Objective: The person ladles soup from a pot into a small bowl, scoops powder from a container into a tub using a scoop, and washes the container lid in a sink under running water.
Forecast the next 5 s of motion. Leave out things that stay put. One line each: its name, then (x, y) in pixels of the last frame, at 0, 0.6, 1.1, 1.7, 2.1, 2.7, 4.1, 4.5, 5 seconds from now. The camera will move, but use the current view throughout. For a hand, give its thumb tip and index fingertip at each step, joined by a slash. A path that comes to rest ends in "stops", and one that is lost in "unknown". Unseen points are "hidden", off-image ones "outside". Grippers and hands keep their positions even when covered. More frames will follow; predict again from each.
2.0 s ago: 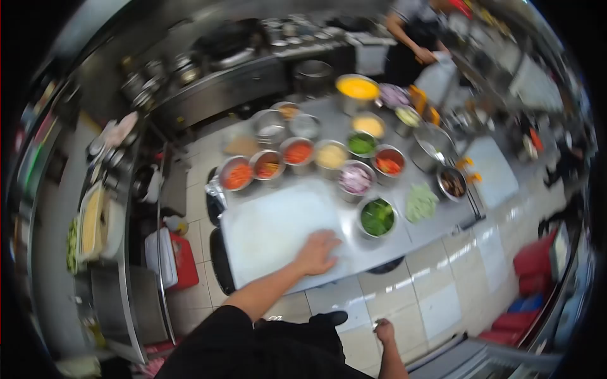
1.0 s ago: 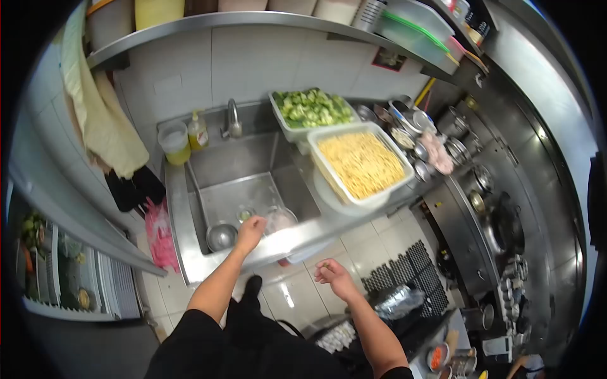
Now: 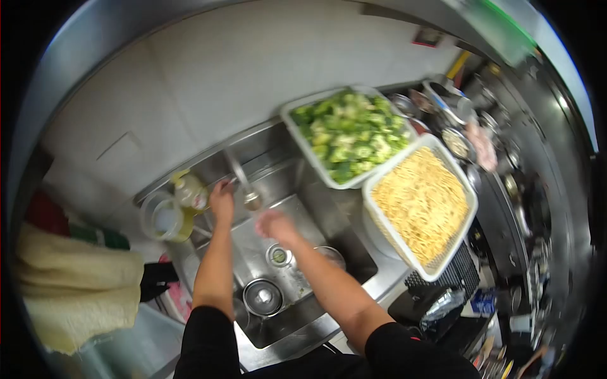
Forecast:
small green vegetable piece: (351, 320) (425, 376) outside outside hidden hidden hidden hidden hidden
metal faucet handle: (230, 183) (268, 229) hidden hidden hidden hidden hidden hidden hidden
left hand: (227, 183)/(224, 179) (375, 324)/(383, 316) outside outside outside outside outside outside outside
right hand: (261, 220)/(256, 222) outside/(426, 374) outside outside outside outside unknown

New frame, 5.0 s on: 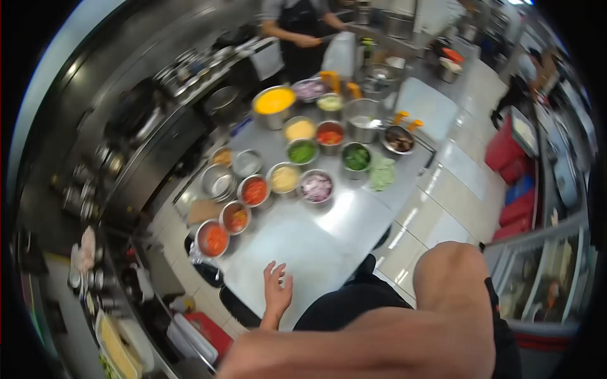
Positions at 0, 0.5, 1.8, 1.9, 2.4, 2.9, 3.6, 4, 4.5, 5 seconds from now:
left hand: (291, 278)/(284, 266) (385, 233)/(382, 218) (473, 168)/(473, 161) (484, 164)/(484, 159) (502, 158)/(501, 155) (500, 114)/(499, 112) (502, 83)/(500, 82) (478, 59)/(475, 58) (454, 37)/(446, 35) (458, 48)/(458, 51)
right hand: outside/(195, 361) (431, 249)/(428, 238) (479, 245)/(478, 244) (486, 245)/(485, 246) (498, 235)/(496, 239) (511, 185)/(510, 187) (510, 115)/(508, 117) (501, 91)/(500, 92) (505, 91)/(505, 93) (491, 64)/(489, 65)

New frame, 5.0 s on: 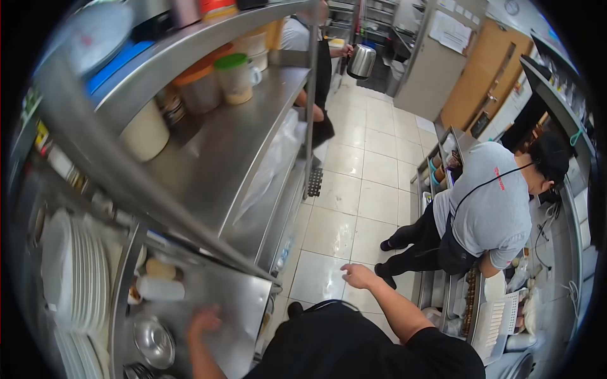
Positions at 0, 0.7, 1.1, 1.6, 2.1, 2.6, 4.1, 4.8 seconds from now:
left hand: (214, 307)/(217, 315) (348, 170)/(340, 170) (357, 113)/(351, 115) (363, 87)/(359, 89) (340, 71)/(337, 72) (338, 67)/(334, 67) (416, 92)/(418, 96) (441, 134)/(443, 140)
right hand: (345, 277)/(343, 270) (353, 175)/(349, 167) (350, 98)/(351, 95) (372, 78)/(372, 79) (357, 75)/(357, 76) (372, 74)/(372, 76) (431, 118)/(429, 120) (382, 133)/(378, 134)

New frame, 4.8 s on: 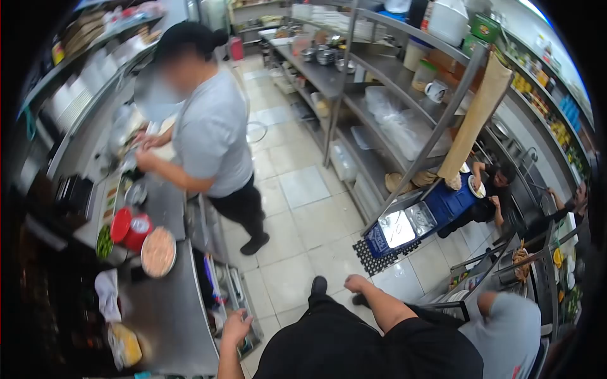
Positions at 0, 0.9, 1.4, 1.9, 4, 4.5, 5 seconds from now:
small white bowl: hidden hidden hidden hidden (278, 125) (346, 149) (406, 218)
left hand: (251, 317)/(244, 310) (311, 132)/(309, 138) (250, 121)/(252, 126) (194, 168)/(195, 174) (273, 118)/(277, 121) (356, 144)/(354, 151) (422, 214)/(415, 215)
right hand: (346, 287)/(349, 287) (337, 180)/(337, 180) (332, 139)/(333, 140) (295, 123)/(296, 126) (342, 142)/(343, 145) (355, 176)/(358, 180) (413, 230)/(400, 224)

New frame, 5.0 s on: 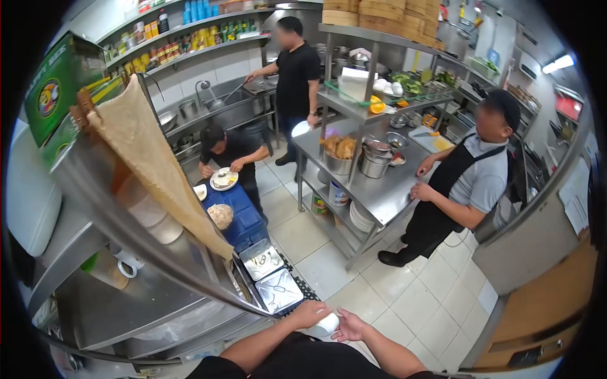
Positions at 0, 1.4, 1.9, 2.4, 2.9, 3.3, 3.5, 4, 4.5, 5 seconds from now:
small white bowl: (327, 323) (499, 233) (504, 210) (485, 179) (475, 152) (470, 141) (465, 137) (450, 125) (429, 119) (405, 94)
left hand: (332, 311)/(324, 313) (495, 230)/(495, 227) (502, 208)/(500, 208) (486, 178)/(481, 177) (476, 152)/(471, 150) (473, 142)/(466, 141) (468, 137)/(461, 137) (453, 124)/(448, 126) (434, 120)/(431, 119) (408, 92)/(403, 96)
right hand: (337, 311)/(326, 322) (505, 246)/(503, 246) (498, 284)/(498, 286) (504, 195)/(502, 195) (500, 196)/(500, 197) (465, 139)/(463, 139) (450, 126)/(448, 127) (430, 130)/(433, 131) (394, 95)/(393, 96) (366, 72)/(362, 72)

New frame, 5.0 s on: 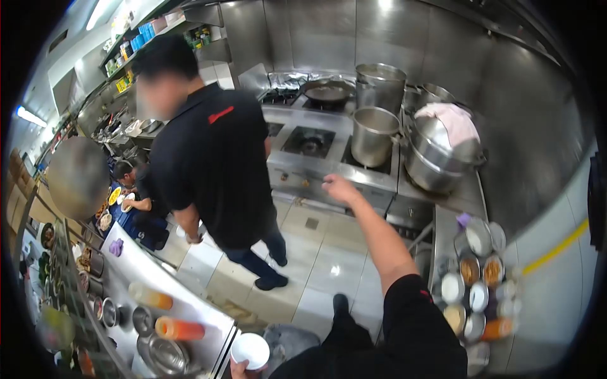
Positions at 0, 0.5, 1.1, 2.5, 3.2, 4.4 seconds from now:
small white bowl: (249, 352) (287, 256) (274, 231) (344, 154) (335, 137) (366, 112)
large steel ladle: hidden (236, 135) (266, 164) (375, 108) (369, 97) (364, 69)
left hand: (246, 362)/(245, 343) (285, 263)/(279, 260) (271, 237)/(265, 229) (334, 153)/(341, 149) (328, 134)/(330, 135) (363, 111)/(359, 109)
right hand: (323, 186)/(325, 181) (293, 148)/(291, 152) (265, 154)/(256, 173) (403, 124)/(401, 124) (402, 120)/(404, 124) (406, 101)/(409, 104)

